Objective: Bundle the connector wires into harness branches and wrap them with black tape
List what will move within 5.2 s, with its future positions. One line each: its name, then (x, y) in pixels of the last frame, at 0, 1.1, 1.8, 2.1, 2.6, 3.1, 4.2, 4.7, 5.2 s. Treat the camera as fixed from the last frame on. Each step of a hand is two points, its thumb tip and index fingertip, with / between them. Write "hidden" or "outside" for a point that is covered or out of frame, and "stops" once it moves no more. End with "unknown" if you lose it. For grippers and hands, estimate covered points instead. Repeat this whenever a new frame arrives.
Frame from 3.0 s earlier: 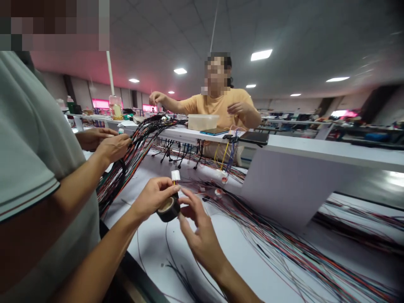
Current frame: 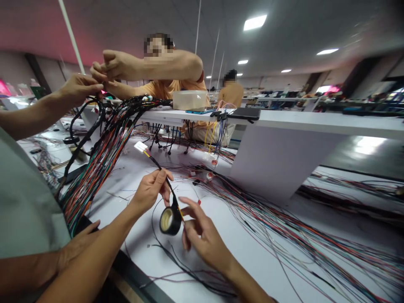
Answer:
black tape roll: (170, 221) (201, 215) (198, 227) (186, 233) (194, 234) (221, 229) (227, 249) (231, 248) (229, 236)
yellow and black harness branch with white connector: (167, 178) (159, 187) (164, 201) (170, 188) (179, 191) (177, 210) (192, 215) (198, 207) (205, 198)
left hand: (167, 171)/(172, 180) (171, 188)/(178, 198) (183, 205)/(190, 213) (190, 201)/(195, 207) (187, 192)/(198, 193) (196, 212)/(204, 219) (217, 222)/(221, 241) (216, 213)/(214, 237) (221, 203)/(228, 218)
right hand: (184, 220)/(179, 197) (198, 215)/(194, 207) (198, 226)/(193, 215) (201, 235)/(195, 213) (211, 237)/(207, 214) (220, 232)/(214, 228) (229, 248)/(223, 233) (234, 250)/(227, 233) (230, 248)/(228, 256)

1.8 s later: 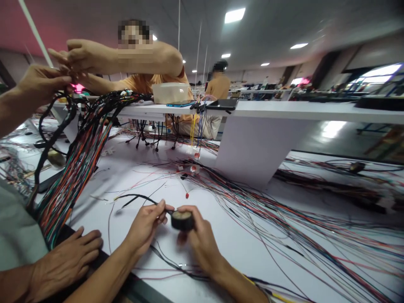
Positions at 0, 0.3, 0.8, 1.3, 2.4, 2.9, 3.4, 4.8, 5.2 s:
black tape roll: (182, 221) (171, 228) (179, 228) (207, 219) (215, 238) (219, 236) (216, 224) (211, 233) (228, 250)
yellow and black harness branch with white connector: (148, 199) (153, 185) (163, 188) (162, 206) (177, 210) (183, 201) (189, 192) (214, 203) (202, 210)
left hand: (167, 201)/(175, 208) (173, 196)/(179, 201) (170, 188)/(182, 188) (180, 206)/(189, 212) (201, 214)/(205, 231) (200, 205)/(198, 228) (204, 194)/(211, 208) (220, 206)/(221, 214) (217, 221)/(218, 232)
right hand: (183, 219)/(178, 210) (185, 229)/(180, 208) (196, 228)/(192, 207) (205, 222)/(199, 219) (213, 236)/(207, 223) (217, 238)/(211, 222) (214, 237)/(212, 244) (218, 249)/(210, 232) (231, 250)/(223, 236)

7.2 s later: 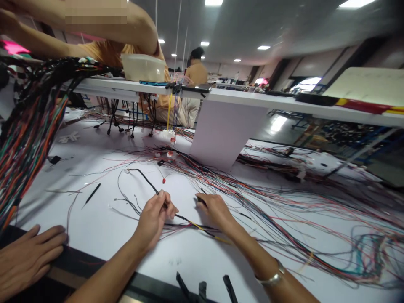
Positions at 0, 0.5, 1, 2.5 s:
black tape roll: (202, 200) (214, 209) stops
yellow and black harness branch with white connector: (160, 196) (152, 190) (133, 231) (124, 237)
left hand: (164, 191)/(168, 203) (156, 184)/(163, 188) (145, 226)/(151, 230) (131, 185)/(136, 182)
right hand: (201, 202)/(196, 195) (141, 275)/(140, 270) unknown

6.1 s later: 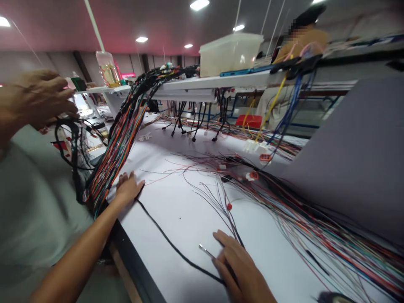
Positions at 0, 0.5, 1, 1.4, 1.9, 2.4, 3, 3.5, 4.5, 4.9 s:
thin dark wires with metal terminals: (210, 254) (213, 253) (216, 252) (224, 247) (217, 242) (214, 243) (216, 249) (219, 241) (220, 247) (221, 249)
small white connector with red and black leads: hidden hidden hidden (206, 207) (191, 202) (196, 197) (204, 198) (204, 197) (194, 200) (190, 202)

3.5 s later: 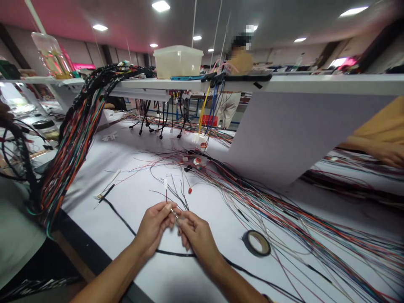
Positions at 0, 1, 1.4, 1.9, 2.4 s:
small white connector with red and black leads: (165, 184) (157, 188) (154, 191) stops
left hand: (173, 204)/(179, 206) (170, 203)/(175, 198) (170, 201)/(174, 199) (184, 217)/(188, 208) (185, 217)/(190, 212)
right hand: (177, 219)/(175, 221) (179, 218)/(175, 225) (180, 219)/(176, 227) (189, 207)/(180, 228) (186, 209)/(183, 231)

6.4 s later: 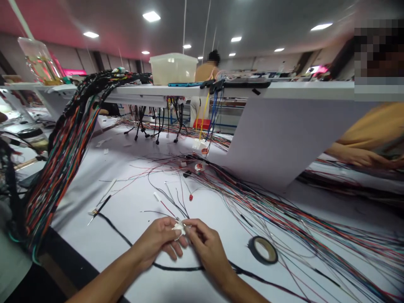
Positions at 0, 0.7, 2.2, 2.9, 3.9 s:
thin dark wires with metal terminals: (188, 233) (187, 233) (185, 238) (185, 240) (175, 258)
small white connector with red and black leads: (157, 198) (155, 201) (154, 206) (150, 208) (138, 221)
white connector housing: (179, 229) (172, 225) (179, 233) (179, 231) (166, 247)
left hand: (184, 231)/(182, 232) (183, 227)/(179, 224) (178, 219)/(175, 229) (181, 228)/(180, 233) (163, 232)/(168, 238)
right hand: (184, 227)/(181, 225) (184, 231)/(179, 229) (176, 243)/(180, 238) (181, 236)/(184, 243) (174, 252)/(174, 256)

